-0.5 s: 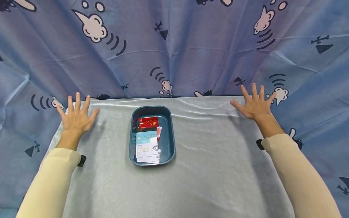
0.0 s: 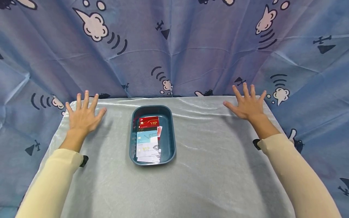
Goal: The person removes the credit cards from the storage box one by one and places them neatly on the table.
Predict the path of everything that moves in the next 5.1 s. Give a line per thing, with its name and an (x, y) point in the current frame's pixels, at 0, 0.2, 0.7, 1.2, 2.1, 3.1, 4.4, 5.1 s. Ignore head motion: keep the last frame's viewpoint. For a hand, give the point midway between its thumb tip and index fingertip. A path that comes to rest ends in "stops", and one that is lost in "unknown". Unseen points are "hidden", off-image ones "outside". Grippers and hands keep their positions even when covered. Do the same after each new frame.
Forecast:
left hand: (108, 100) (115, 101) (135, 111) (143, 119) unknown
right hand: (234, 94) (228, 94) (208, 100) unknown

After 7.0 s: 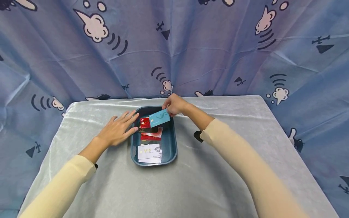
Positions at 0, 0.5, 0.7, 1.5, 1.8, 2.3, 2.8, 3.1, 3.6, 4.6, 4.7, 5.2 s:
light blue VIP card: (159, 118) (171, 103) (177, 102) (187, 108) (188, 109) stops
right hand: (171, 110) (184, 97) (190, 96) (201, 103) (201, 104) (202, 106) (201, 106) (200, 104) (190, 96) (163, 106) (163, 107) (161, 111)

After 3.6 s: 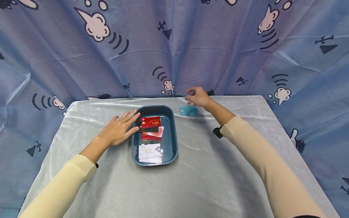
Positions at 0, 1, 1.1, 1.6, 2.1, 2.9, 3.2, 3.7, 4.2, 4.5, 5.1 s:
right hand: (191, 96) (164, 106) (164, 107) (162, 110) (162, 111) (159, 114) stops

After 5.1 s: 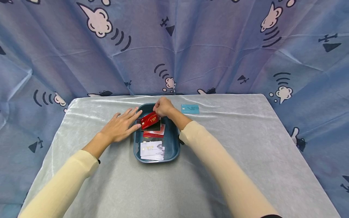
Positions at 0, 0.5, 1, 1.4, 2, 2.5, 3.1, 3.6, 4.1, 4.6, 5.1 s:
red VIP card: (150, 120) (150, 121) (158, 115) (162, 110) (176, 101) (193, 101) (207, 106) (208, 108) stops
right hand: (161, 111) (161, 112) (169, 107) (174, 101) (188, 93) (205, 94) (219, 100) (221, 103) (221, 104) (220, 105) (214, 99)

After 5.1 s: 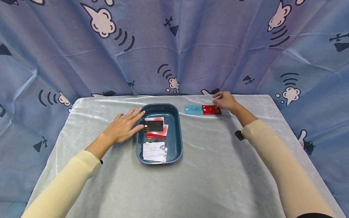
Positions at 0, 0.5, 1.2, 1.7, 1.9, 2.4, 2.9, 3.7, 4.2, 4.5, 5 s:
right hand: (218, 100) (195, 98) (171, 109) (168, 114) (167, 113) (164, 113) (163, 114) (164, 113) (164, 113) (164, 114) (165, 117)

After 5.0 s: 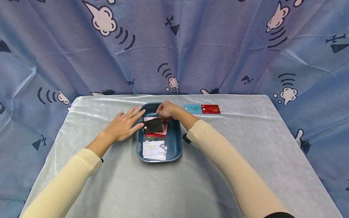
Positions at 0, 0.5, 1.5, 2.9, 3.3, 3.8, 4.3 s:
black card: (153, 125) (157, 120) (179, 108) (194, 117) stops
right hand: (165, 116) (169, 109) (191, 101) (206, 111) (205, 114) stops

